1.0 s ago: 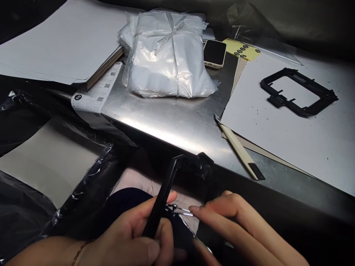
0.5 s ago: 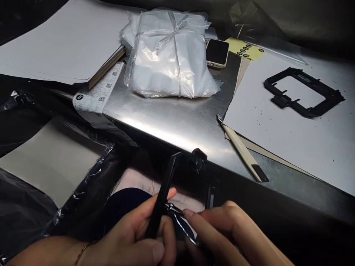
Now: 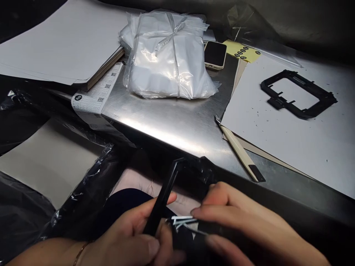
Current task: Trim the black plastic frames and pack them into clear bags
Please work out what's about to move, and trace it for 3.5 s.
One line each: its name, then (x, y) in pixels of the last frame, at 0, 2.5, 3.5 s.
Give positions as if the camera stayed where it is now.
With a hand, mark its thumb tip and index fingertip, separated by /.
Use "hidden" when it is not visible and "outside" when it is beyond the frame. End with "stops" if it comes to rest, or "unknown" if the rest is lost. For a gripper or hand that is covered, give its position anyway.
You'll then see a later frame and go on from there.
black plastic frame: (183, 208) (182, 216) (192, 198)
metal nail clipper: (186, 224) (177, 232) (351, 162)
left hand: (162, 243)/(178, 198) (164, 239)/(182, 204) (185, 197)/(194, 185)
right hand: (208, 227)/(189, 215) (201, 240)/(185, 231) (222, 196)/(218, 198)

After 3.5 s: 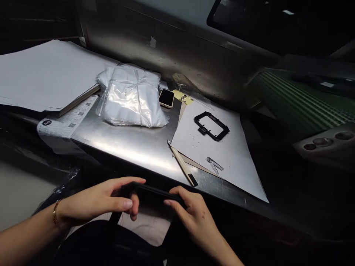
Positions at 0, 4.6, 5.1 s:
black plastic frame: (145, 203) (131, 216) (130, 214)
cream-handled craft knife: (183, 165) (173, 210) (169, 210)
left hand: (137, 201)/(147, 192) (122, 203)/(119, 224) (127, 199)/(120, 221)
right hand: (165, 197)/(165, 201) (181, 218)/(161, 195) unknown

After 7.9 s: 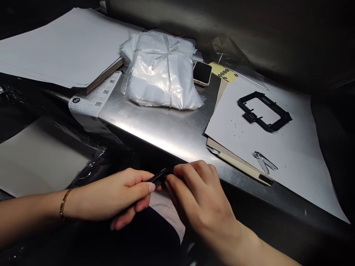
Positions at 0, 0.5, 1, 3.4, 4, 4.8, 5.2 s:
black plastic frame: (161, 203) (159, 199) (165, 202) hidden (165, 224) (151, 222) (146, 222)
clear plastic bag: hidden hidden hidden (208, 105) (173, 179) (167, 196) (164, 205)
right hand: (169, 178)/(167, 182) (198, 206)/(201, 220) (177, 180)/(172, 181) (231, 111)/(218, 122) (143, 213)/(143, 212) (195, 187)/(190, 191) (175, 237)/(176, 238)

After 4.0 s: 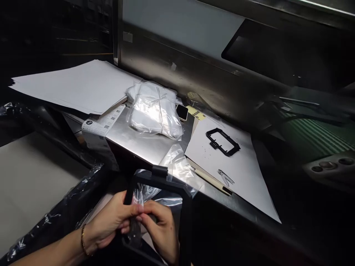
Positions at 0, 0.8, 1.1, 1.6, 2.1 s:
black plastic frame: (158, 218) (143, 232) (138, 235) (128, 230) (118, 239)
clear plastic bag: (164, 185) (158, 205) (154, 216) (145, 211) (137, 220)
left hand: (146, 203)/(136, 206) (139, 207)/(136, 190) (136, 205)/(129, 217) (126, 202)/(120, 218) (120, 201)/(112, 215)
right hand: (141, 213)/(141, 213) (179, 195)/(175, 200) (163, 246)/(165, 245) (152, 235)/(149, 230) (138, 247)/(136, 252)

